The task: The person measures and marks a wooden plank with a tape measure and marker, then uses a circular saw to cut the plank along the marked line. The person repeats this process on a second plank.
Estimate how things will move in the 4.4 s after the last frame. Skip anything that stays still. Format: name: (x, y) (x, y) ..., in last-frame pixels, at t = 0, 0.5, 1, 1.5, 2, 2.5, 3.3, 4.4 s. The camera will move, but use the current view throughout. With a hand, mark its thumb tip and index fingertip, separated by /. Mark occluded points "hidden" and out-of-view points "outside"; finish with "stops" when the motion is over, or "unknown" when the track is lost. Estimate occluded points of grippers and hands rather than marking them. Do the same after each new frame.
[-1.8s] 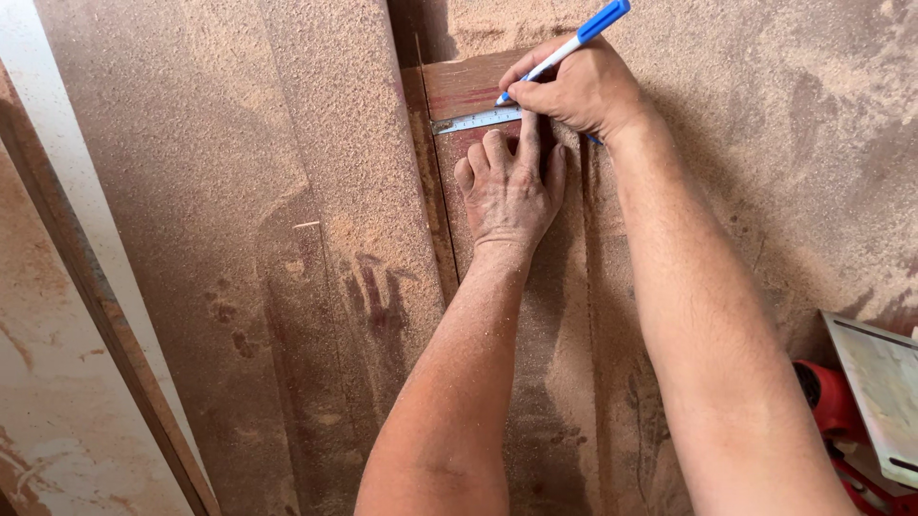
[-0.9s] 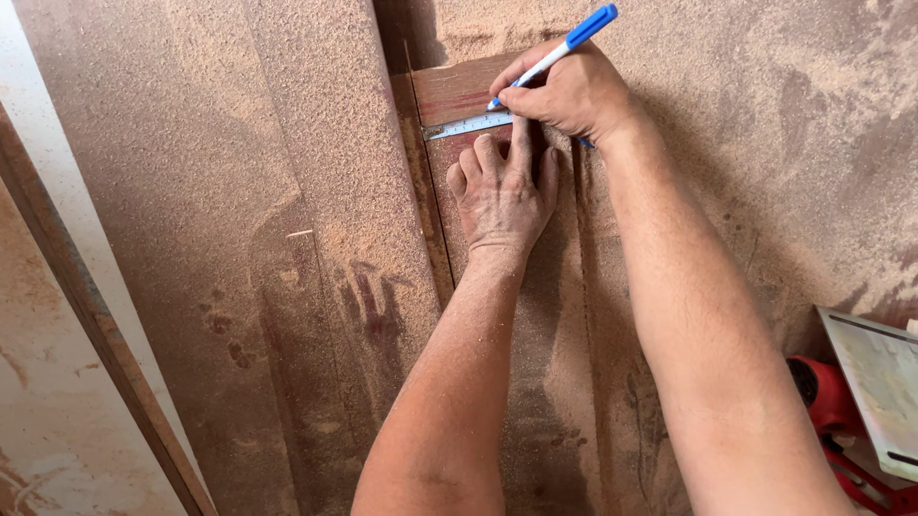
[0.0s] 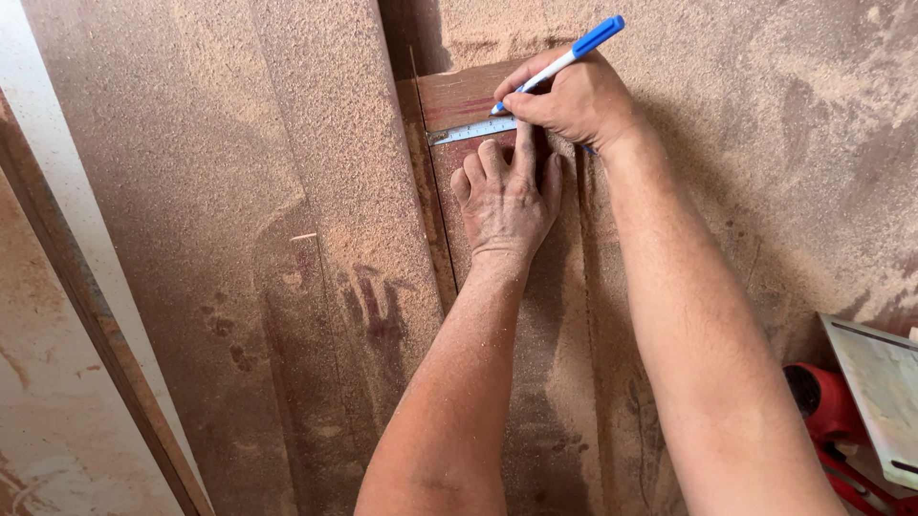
blue and white marker pen: (561, 63) (581, 134) outside outside outside outside outside outside
blue tape measure: (491, 126) (548, 119) outside outside outside outside outside outside
left hand: (554, 160)/(520, 112) (550, 167)/(514, 124) (547, 169)/(509, 166) outside outside/(401, 501) outside/(492, 508) outside/(486, 492) outside
right hand: (507, 104)/(504, 97) (562, 117)/(569, 100) (557, 401)/(565, 399) outside outside outside outside outside

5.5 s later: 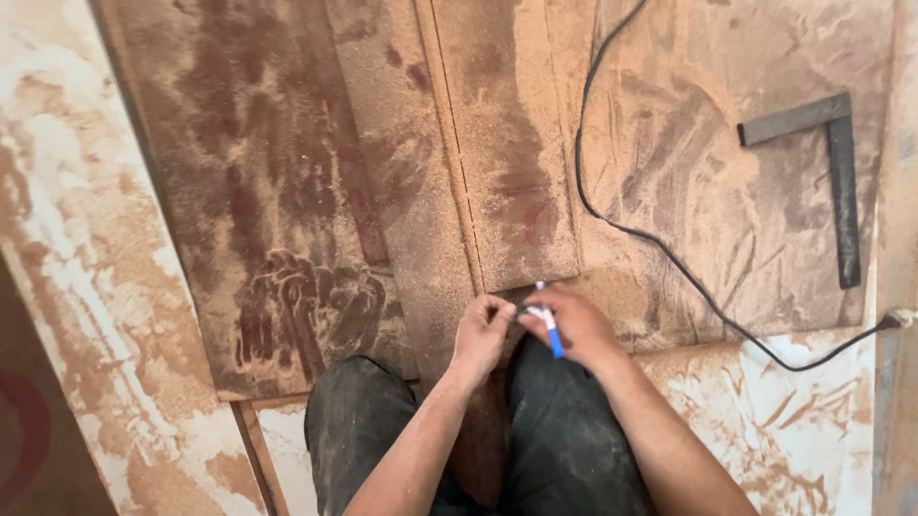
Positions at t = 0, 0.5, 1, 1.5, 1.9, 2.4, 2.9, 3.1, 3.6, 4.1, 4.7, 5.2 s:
blue and white marker pen: (549, 322) (590, 273) (593, 275) (592, 272) (598, 261) (604, 243) (606, 248) (611, 248) (612, 219) (596, 230) stops
blue tape measure: (528, 311) (561, 271) (564, 269) (571, 265) (581, 256) (587, 236) (599, 244) (595, 249) (589, 269) (528, 263) stops
left hand: (513, 306)/(510, 308) (500, 287)/(489, 285) (500, 272)/(490, 270) (513, 273)/(497, 262) (581, 305)/(571, 276) (593, 292)/(578, 249) (579, 281)/(574, 250) (572, 287)/(572, 257) (561, 293)/(571, 268) stops
right hand: (527, 319)/(529, 304) (570, 269)/(579, 261) (572, 269)/(584, 263) (573, 265)/(585, 258) (573, 250)/(589, 240) (578, 235)/(593, 227) (581, 240)/(601, 228) (589, 245)/(598, 225) (578, 238)/(569, 232) (565, 249)/(555, 238) stops

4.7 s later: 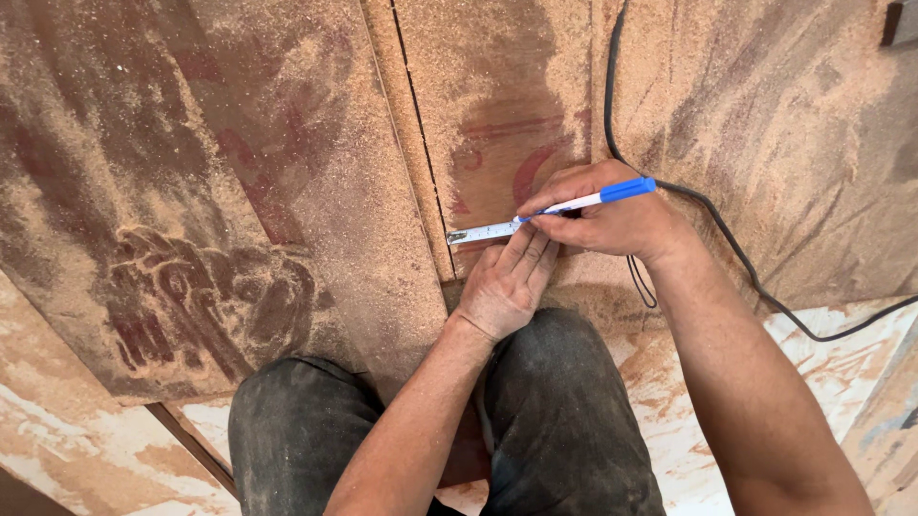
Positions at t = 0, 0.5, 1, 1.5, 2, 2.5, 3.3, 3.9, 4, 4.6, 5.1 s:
blue and white marker pen: (585, 201) (585, 203) (588, 204) (590, 203) (587, 205) (588, 202) (593, 272) (601, 359) (617, 466) hidden hidden
blue tape measure: (491, 232) (493, 229) (493, 232) (493, 230) (493, 230) (494, 229) (574, 283) (584, 427) outside stops
long wooden plank: (333, 186) (333, 186) (333, 186) (333, 186) (333, 186) (333, 186) (333, 186) (148, 79) (77, 27) hidden hidden
left hand: (537, 272)/(550, 240) (539, 271)/(552, 241) (538, 274)/(552, 244) (540, 272)/(553, 244) (540, 274)/(553, 243) (538, 269)/(552, 240) (524, 269)/(538, 225) (354, 370)/(329, 368) (340, 357)/(336, 352) (308, 327)/(305, 286) (312, 342)/(279, 292)
right hand: (540, 230)/(521, 211) (539, 231)/(522, 212) (539, 231)/(523, 214) (540, 230)/(525, 210) (540, 232)/(523, 214) (538, 228)/(522, 209) (575, 261)/(572, 222) (590, 351)/(615, 323) (601, 457)/(613, 428) outside (451, 430)/(478, 377)

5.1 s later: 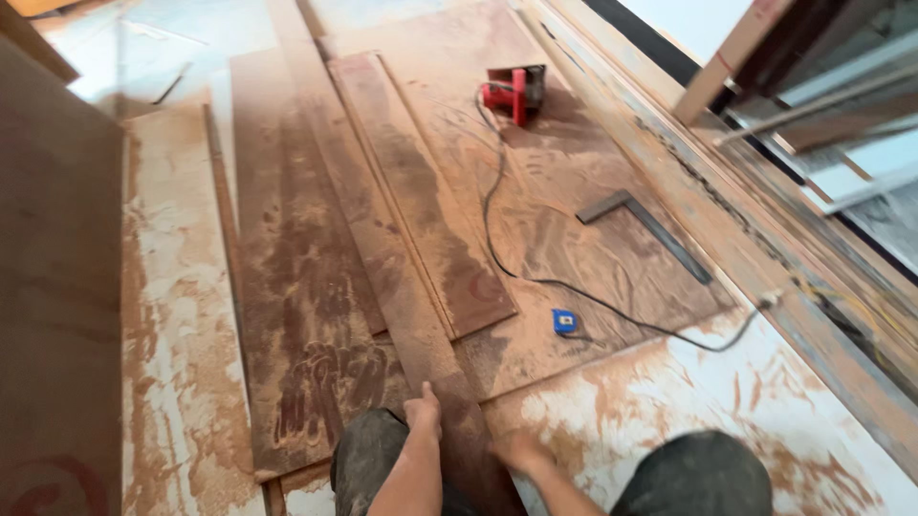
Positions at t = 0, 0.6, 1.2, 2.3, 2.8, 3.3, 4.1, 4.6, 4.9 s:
long wooden plank: (376, 244) (378, 194) (421, 262) (437, 283) (438, 309) (448, 365) (455, 378) stops
left hand: (427, 379)/(412, 401) (427, 321)/(425, 334) (441, 350)/(434, 357) (444, 390)/(434, 396) (439, 398)/(434, 407) (425, 430)/(430, 442) (429, 419)/(433, 432) (429, 426)/(435, 442) (431, 425)/(436, 441)
right hand: (485, 447)/(498, 442) (492, 403)/(501, 407) (493, 425)/(509, 406) (485, 430)/(511, 381) (472, 413)/(507, 368) (465, 430)/(496, 397) stops

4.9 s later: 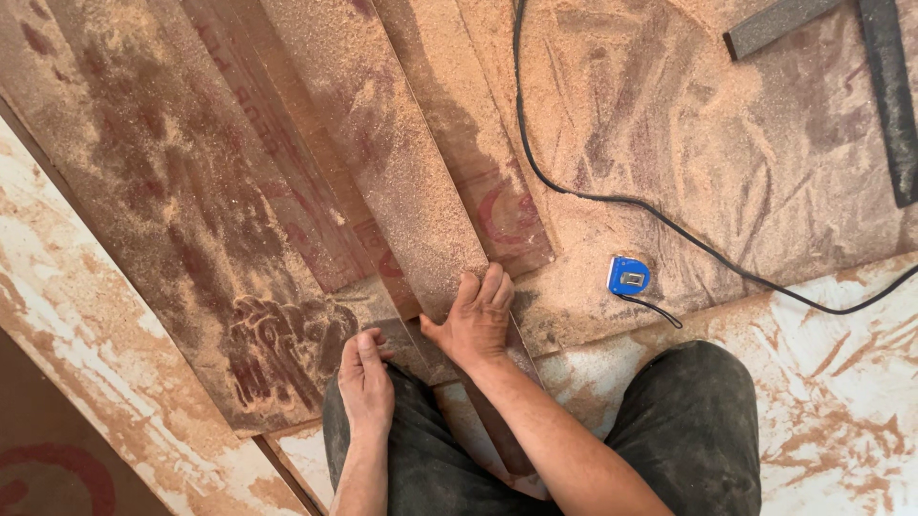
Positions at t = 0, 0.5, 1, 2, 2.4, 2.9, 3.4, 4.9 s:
long wooden plank: (412, 208) (402, 221) (405, 215) (404, 189) outside stops
left hand: (367, 338)/(380, 334) (402, 195)/(374, 182) (391, 232)/(346, 206) (417, 218)/(367, 181) (439, 227)/(408, 174) (431, 238)/(402, 188) (321, 15)/outside outside
right hand: (423, 320)/(470, 273) (525, 243)/(555, 226) (414, 346)/(464, 298) (423, 318)/(475, 273) (543, 119)/(675, 98) (531, 121)/(666, 104) (523, 104)/(627, 99) outside

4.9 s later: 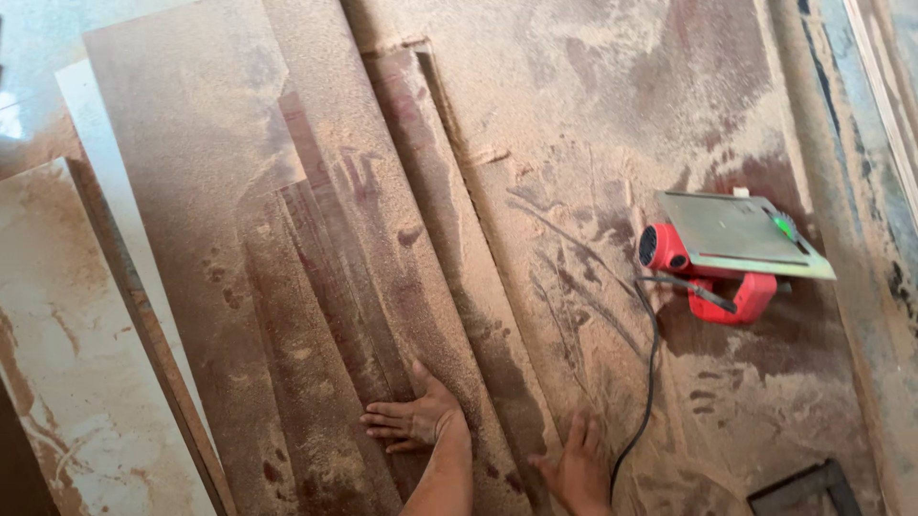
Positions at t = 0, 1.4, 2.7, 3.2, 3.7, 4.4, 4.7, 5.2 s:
red circular saw with cord: (724, 255) (724, 255) outside outside outside outside outside outside
left hand: (414, 362)/(363, 409) (415, 376)/(368, 423) (490, 373)/(410, 359) outside/(486, 499) outside/(499, 488) outside/(501, 485) outside/(502, 489) outside/(499, 493)
right hand: (533, 456)/(584, 411) outside outside outside outside outside outside outside

